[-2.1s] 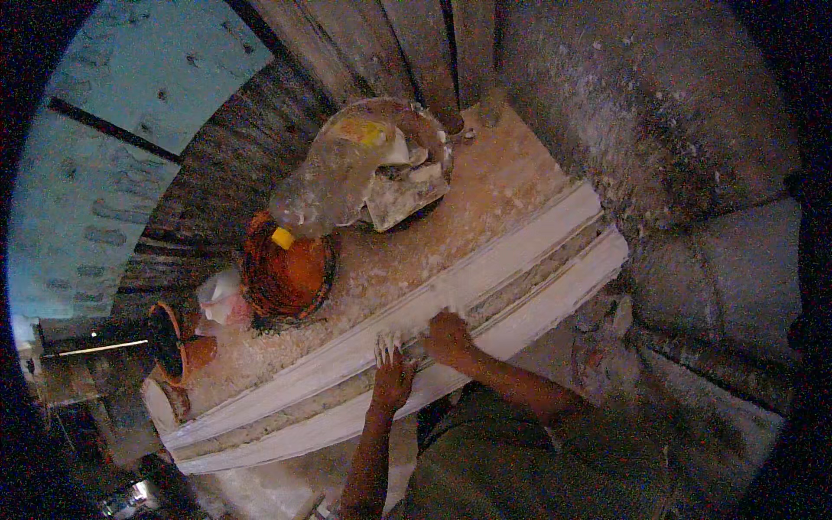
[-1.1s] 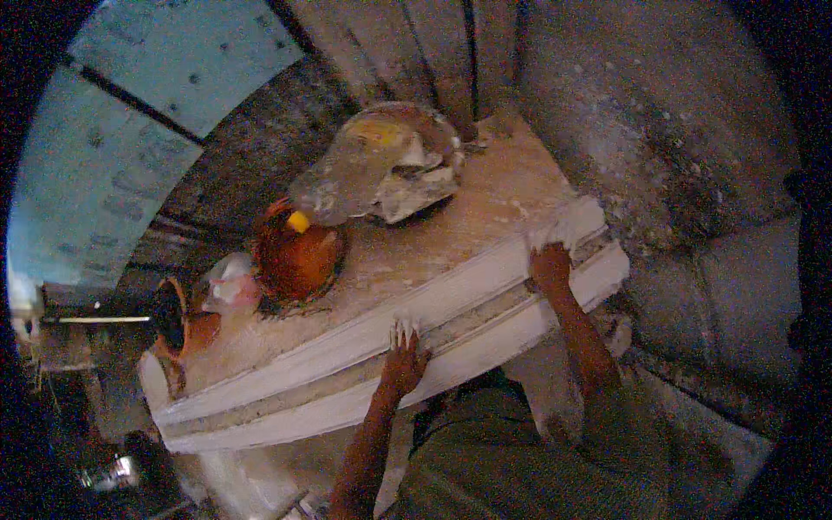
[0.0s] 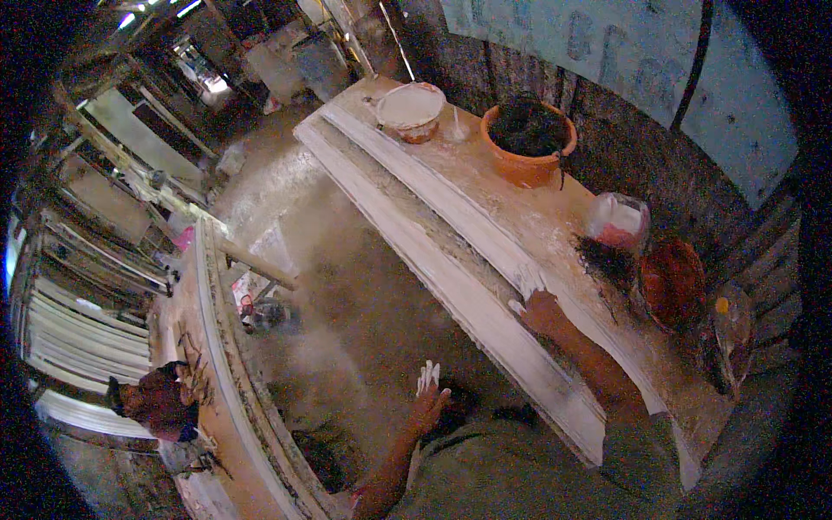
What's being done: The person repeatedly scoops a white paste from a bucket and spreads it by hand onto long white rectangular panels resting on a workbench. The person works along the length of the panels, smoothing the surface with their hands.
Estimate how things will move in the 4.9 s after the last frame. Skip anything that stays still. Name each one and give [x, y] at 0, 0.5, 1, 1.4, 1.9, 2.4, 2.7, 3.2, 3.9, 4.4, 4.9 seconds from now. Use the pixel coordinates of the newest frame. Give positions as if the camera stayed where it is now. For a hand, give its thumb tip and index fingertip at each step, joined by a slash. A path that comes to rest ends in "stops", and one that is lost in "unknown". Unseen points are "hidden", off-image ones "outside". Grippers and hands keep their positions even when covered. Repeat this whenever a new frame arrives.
left hand: [448, 391]/[435, 366] [426, 336]/[423, 310] [397, 295]/[394, 273] [388, 269]/[387, 254] [373, 280]/[371, 264] [357, 232]/[356, 229] [337, 223]/[339, 218] [314, 224]/[316, 213] [302, 210]/[307, 211] [290, 186]/[295, 183] [331, 136]/[338, 138]
right hand: [515, 309]/[533, 308] [475, 260]/[489, 254] [414, 250]/[425, 244] [437, 313]/[464, 314] [402, 273]/[415, 264] [354, 232]/[377, 229] [340, 205]/[357, 200] [370, 170]/[385, 169] [335, 135]/[343, 130] [312, 142]/[324, 144] [393, 116]/[404, 117]

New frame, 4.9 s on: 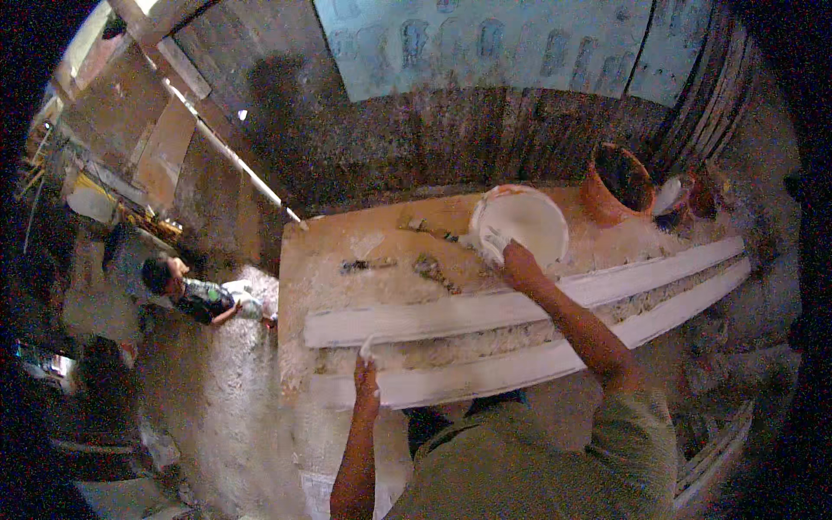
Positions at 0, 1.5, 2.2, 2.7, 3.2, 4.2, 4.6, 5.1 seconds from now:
orange bucket of white paste: [519, 229] [535, 238] [512, 297] [411, 411] [365, 446] [361, 428] [404, 408] [553, 315]
left hand: [375, 359]/[369, 350] [510, 256]/[491, 240] [490, 343]/[473, 332] [418, 456]/[396, 457] [385, 496]/[365, 496] [350, 479]/[338, 474] [385, 472]/[379, 460] [528, 389]/[499, 372]
right hand: [488, 261]/[493, 250] [510, 268]/[511, 267] [558, 264]/[538, 275] [456, 285]/[441, 295] [339, 305]/[343, 304] [389, 312]/[389, 303] [497, 304]/[507, 305] [532, 300]/[536, 297]

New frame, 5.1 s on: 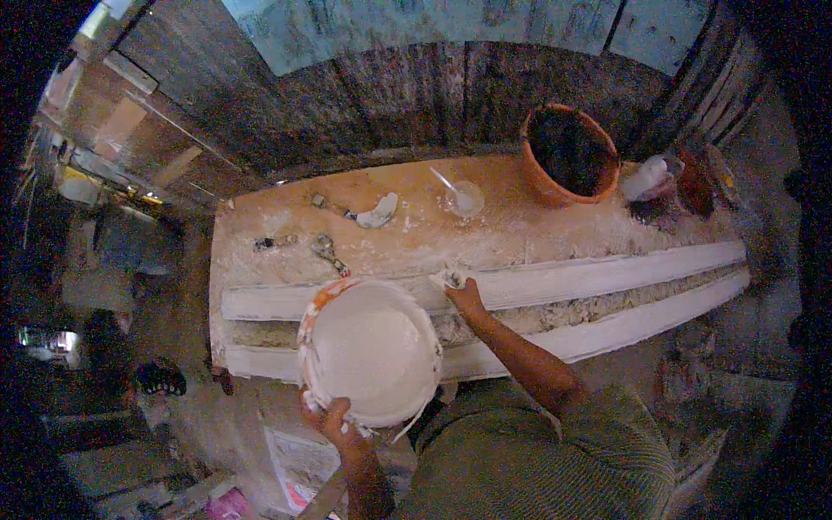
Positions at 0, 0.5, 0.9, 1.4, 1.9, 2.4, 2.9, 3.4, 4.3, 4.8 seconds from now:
orange bucket of white paste: [369, 354] [500, 325] [600, 301] [695, 287] [752, 243] [762, 221] [749, 227] [721, 240] [626, 286] [499, 365]
left hand: [345, 413]/[322, 389] [504, 346]/[451, 330] [604, 317]/[577, 308] [703, 296]/[684, 293] [755, 250]/[749, 235] [765, 231]/[760, 217] [756, 231]/[750, 223] [733, 233]/[724, 227] [625, 327]/[603, 322] [496, 430]/[486, 421]
right hand: [442, 286]/[453, 280] [508, 273]/[491, 272] [568, 265]/[550, 266] [644, 257]/[629, 260] [706, 229]/[696, 231] [735, 215]/[727, 217] [706, 205]/[696, 210] [655, 202]/[644, 209] [579, 203]/[569, 211] [512, 207]/[519, 201]

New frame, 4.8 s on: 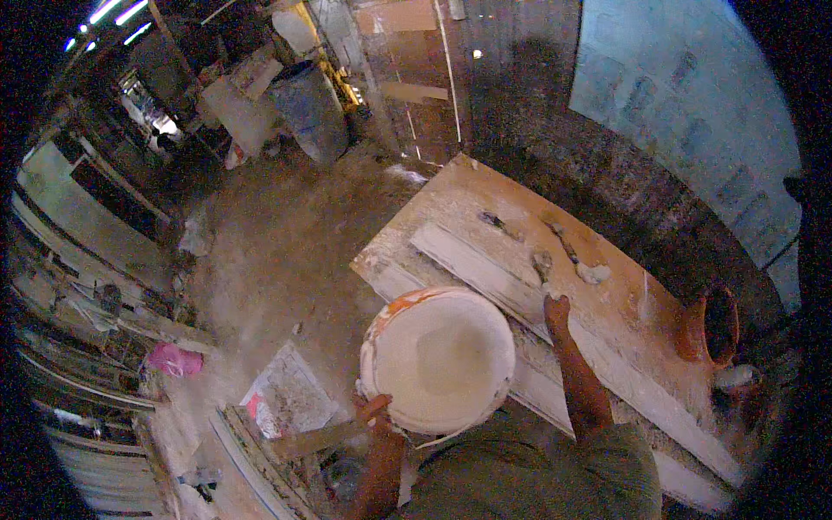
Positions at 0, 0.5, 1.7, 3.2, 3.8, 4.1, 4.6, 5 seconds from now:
orange bucket of white paste: [437, 361] [329, 326] [341, 284] [327, 271] [372, 321] [468, 389] [604, 452] [663, 469]
left hand: [385, 406]/[385, 396] [300, 376]/[283, 368] [308, 312]/[290, 289] [335, 276]/[314, 271] [373, 325]/[343, 302] [488, 396]/[459, 372] [625, 449]/[614, 434] [677, 467]/[672, 453]
right hand: [543, 293]/[552, 296] [418, 235]/[430, 236] [386, 264]/[388, 256] [389, 314]/[388, 309] [415, 318]/[403, 319] [467, 351]/[455, 350] [550, 403]/[537, 402] [609, 434]/[599, 433]

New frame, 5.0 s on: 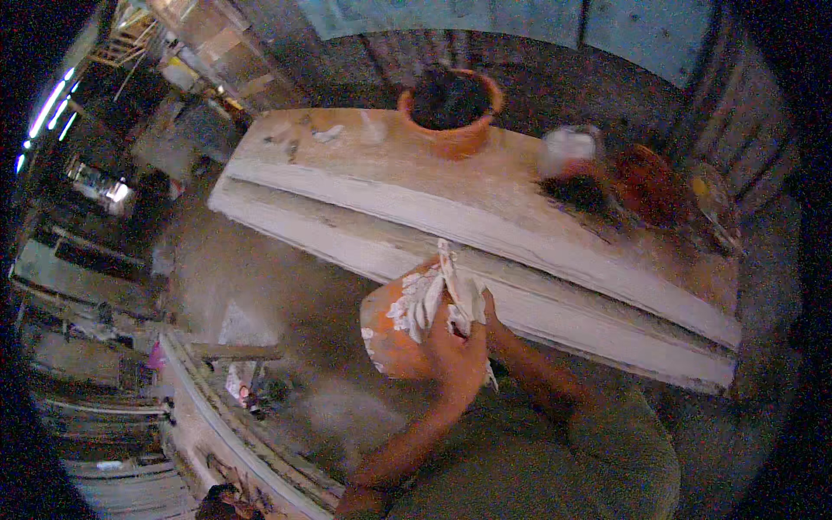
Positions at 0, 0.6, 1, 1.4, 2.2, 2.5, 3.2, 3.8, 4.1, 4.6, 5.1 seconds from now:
orange bucket of white paste: [422, 318] [595, 235] [647, 136] [639, 219] [637, 200] [659, 167] [666, 165] [653, 175] [655, 178] [656, 173] [628, 189]
left hand: [476, 319]/[445, 291] [570, 265]/[555, 251] [642, 145]/[630, 143] [635, 266]/[623, 259] [626, 226]/[624, 225] [653, 195]/[642, 182] [659, 178]/[645, 165] [664, 191]/[648, 177] [661, 198]/[646, 183] [650, 195]/[637, 184] [624, 221]/[611, 214]
right hand: [461, 282]/[449, 283] [616, 223]/[604, 220] [711, 177]/[706, 179] [687, 194]/[687, 196] [646, 164]/[643, 148] [649, 162]/[649, 160] [663, 190]/[658, 185] [641, 200]/[635, 191] [636, 205]/[631, 197] [665, 185]/[663, 176] [707, 214]/[709, 212]

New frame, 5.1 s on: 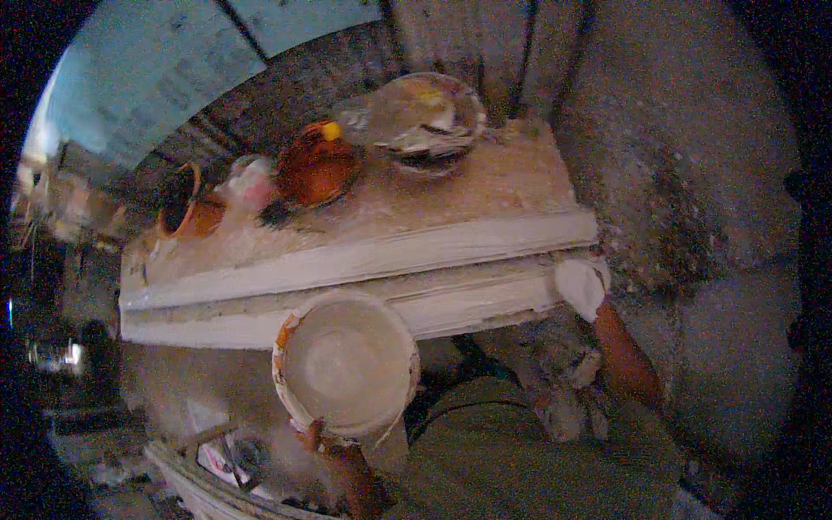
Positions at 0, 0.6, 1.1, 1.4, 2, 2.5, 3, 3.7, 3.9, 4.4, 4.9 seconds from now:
orange bucket of white paste: [346, 365] [295, 380] [237, 373] [202, 346] [178, 317] [165, 312] [148, 309] [176, 295] [168, 302] [148, 331] [141, 343]
left hand: [325, 429]/[312, 420] [284, 435]/[282, 432] [247, 416]/[246, 412] [210, 385]/[205, 384] [179, 354]/[181, 351] [171, 344]/[165, 343] [154, 331]/[148, 326] [176, 325]/[174, 323] [169, 338]/[171, 334] [147, 361]/[151, 356] [146, 370]/[145, 369]
right hand: [562, 277]/[567, 268] [367, 260]/[376, 251] [247, 267]/[247, 256] [218, 283]/[218, 279] [213, 327]/[211, 323] [216, 296]/[215, 293] [198, 311]/[196, 302] [177, 322]/[177, 319] [176, 308]/[176, 305] [185, 283]/[189, 281] [184, 266]/[187, 266]

